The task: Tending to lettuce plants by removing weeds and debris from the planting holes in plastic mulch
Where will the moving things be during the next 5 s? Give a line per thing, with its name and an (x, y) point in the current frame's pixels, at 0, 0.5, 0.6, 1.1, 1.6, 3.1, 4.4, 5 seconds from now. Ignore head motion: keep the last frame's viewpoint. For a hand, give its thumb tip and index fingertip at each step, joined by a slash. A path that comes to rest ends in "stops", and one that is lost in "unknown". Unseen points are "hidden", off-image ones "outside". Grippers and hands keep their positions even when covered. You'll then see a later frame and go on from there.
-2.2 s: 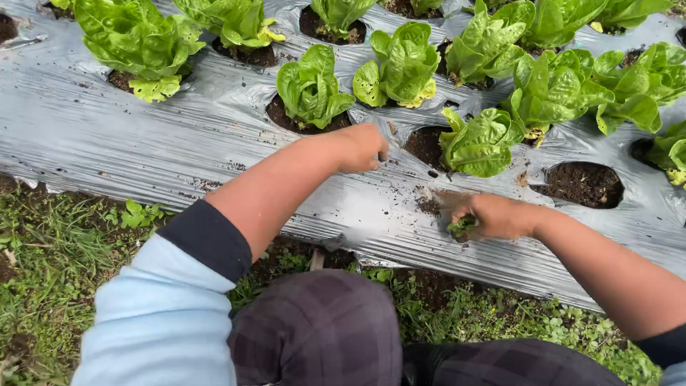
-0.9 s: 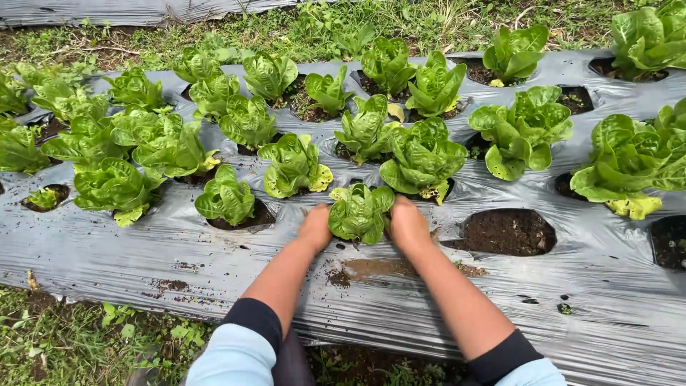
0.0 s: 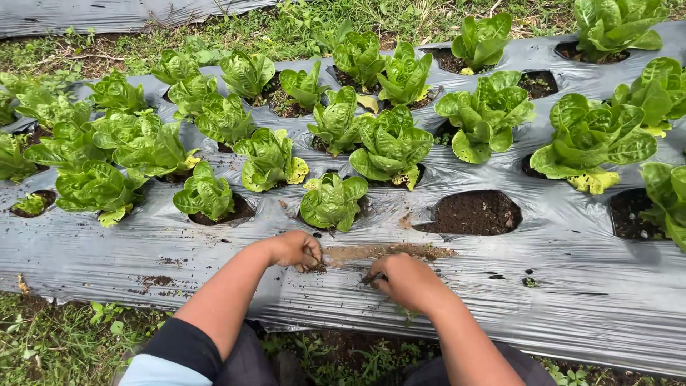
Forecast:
left hand: (315, 264)/(319, 262) (358, 221)/(346, 211) (357, 216)/(346, 207) (355, 199)/(356, 195) (353, 191)/(351, 182) (338, 154)/(338, 151) (412, 204)/(411, 201) (411, 205)/(411, 201)
right hand: (380, 282)/(376, 280) (406, 253)/(400, 249) (407, 256)/(401, 251) (408, 258)/(403, 248) (390, 196)/(380, 187) (383, 194)/(381, 188) (450, 143)/(450, 144) (460, 136)/(457, 134)

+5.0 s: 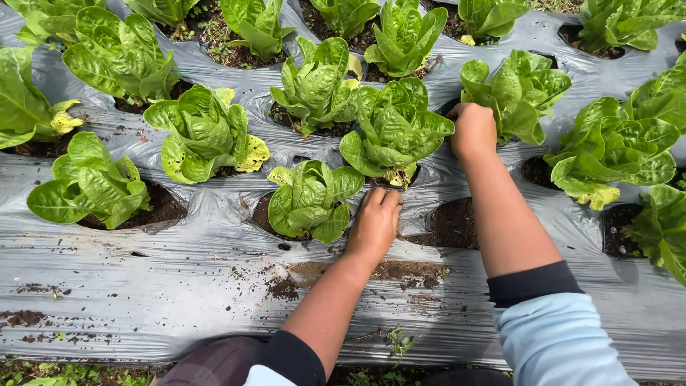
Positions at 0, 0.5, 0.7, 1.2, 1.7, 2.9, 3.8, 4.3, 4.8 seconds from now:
left hand: (398, 207)/(399, 204) (396, 207)/(398, 203) (398, 209)/(398, 203) (400, 208)/(399, 203) (399, 208)/(402, 199) (280, 119)/(283, 114) (282, 119)/(288, 122) (301, 107)/(308, 116) (309, 108)/(316, 109)
right hand: (454, 122)/(451, 119) (459, 113)/(458, 107) (448, 111)/(448, 117) (445, 132)/(446, 125) (462, 121)/(463, 111) (353, 320)/(345, 318) (346, 316)/(338, 310) (350, 319)/(342, 314) (356, 316)/(346, 316)

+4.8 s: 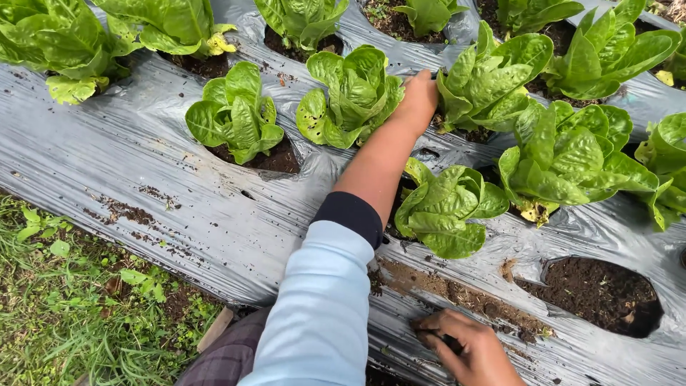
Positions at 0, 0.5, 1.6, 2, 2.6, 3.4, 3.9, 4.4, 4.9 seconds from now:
left hand: (426, 97)/(433, 101) (434, 134)/(431, 124) (433, 134)/(432, 127) (433, 131)/(430, 124) (429, 135)/(426, 127) (421, 319)/(427, 304) (469, 343)/(479, 348) (503, 257)/(493, 266) (512, 298)/(519, 300)
right hand: (428, 337)/(416, 332) (454, 294)/(449, 286) (504, 113)/(501, 118) (518, 109)/(517, 109) (493, 103)/(496, 93) (532, 322)/(523, 316) (566, 285)/(566, 274) (537, 209)/(537, 204) (576, 299)/(585, 282)

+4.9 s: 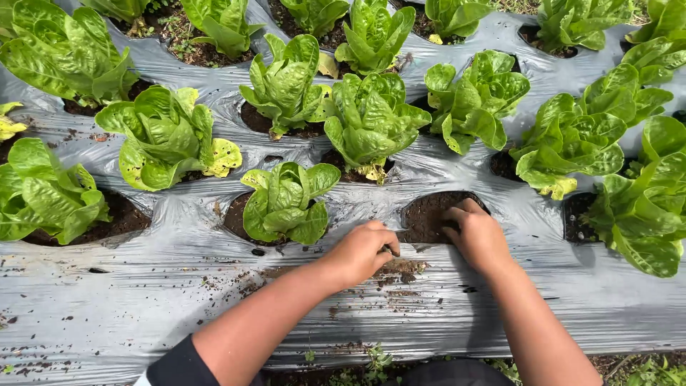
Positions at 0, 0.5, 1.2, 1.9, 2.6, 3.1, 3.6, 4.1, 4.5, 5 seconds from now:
small weed tuft with soil: hidden hidden hidden hidden (509, 245) (509, 245) (509, 245) (515, 243) (474, 257) (421, 276)
left hand: (389, 258)/(395, 256) (449, 225)/(451, 205) (422, 274)/(424, 269) (445, 258)/(448, 257) (446, 226)/(451, 226) (443, 228)/(441, 229) (444, 230)/(442, 231) (449, 225)/(452, 224) (443, 216)/(445, 214) (399, 289)/(400, 280)
right hand: (443, 234)/(445, 218) (485, 229)/(482, 220) (446, 265)/(445, 251) (578, 236)/(581, 228) (571, 214)/(569, 211) (583, 206)/(580, 204) (591, 194)/(595, 195) (505, 258)/(509, 234) (446, 231)/(447, 218) (421, 291)/(420, 270)

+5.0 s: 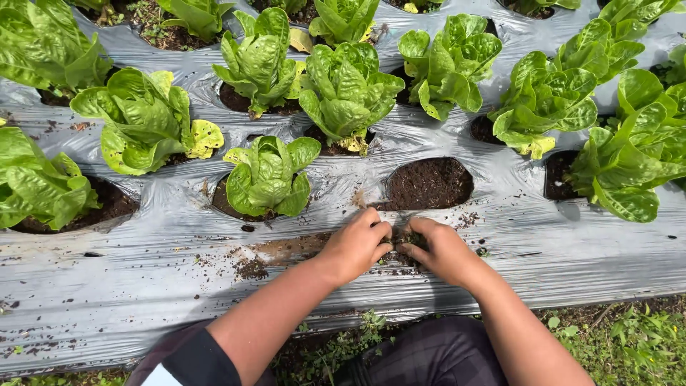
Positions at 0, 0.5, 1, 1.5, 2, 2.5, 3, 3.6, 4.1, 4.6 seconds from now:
left hand: (383, 250)/(385, 241) (326, 319)/(330, 312) (361, 270)/(367, 263) (336, 192)/(338, 177) (328, 237)/(330, 238) (218, 184)/(220, 178) (233, 100)/(242, 98) (282, 114)/(288, 101) (289, 119)/(302, 109) (246, 134)/(255, 120)
right hand: (405, 251)/(403, 232) (457, 258)/(465, 249) (467, 250)/(470, 240) (427, 194)/(429, 182) (346, 173)/(336, 168) (333, 145)/(330, 143) (330, 260)/(324, 250) (342, 247)/(337, 238) (343, 236)/(337, 230) (383, 197)/(380, 192)

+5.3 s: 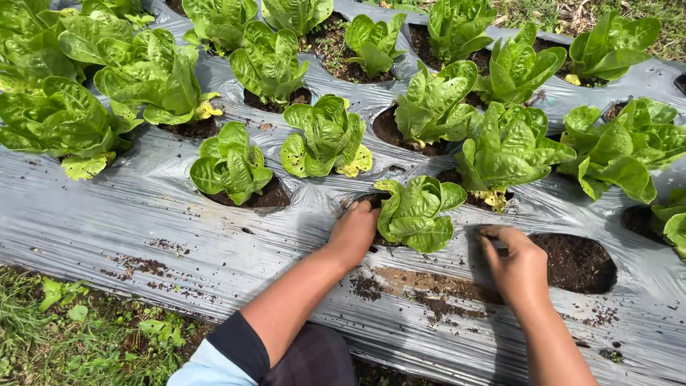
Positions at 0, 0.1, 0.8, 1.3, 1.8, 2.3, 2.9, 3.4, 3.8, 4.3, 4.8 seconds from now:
left hand: (377, 225)/(377, 224) (375, 232)/(374, 226) (374, 237)/(371, 224) (385, 279)/(386, 270) (403, 330)/(408, 313) (426, 247)/(431, 234) (504, 267)/(515, 267) (515, 240)/(530, 229) (521, 210)/(517, 162) (506, 209)/(499, 165) (491, 212)/(492, 171)
right hand: (485, 239)/(485, 232) (471, 214)/(470, 209) (434, 251)/(441, 248) (421, 293)/(423, 274) (438, 320)/(437, 302) (525, 269)/(528, 259) (546, 233)/(536, 221) (528, 161)/(527, 160) (525, 155)/(529, 145) (548, 159)/(537, 156) (486, 187)/(486, 182)

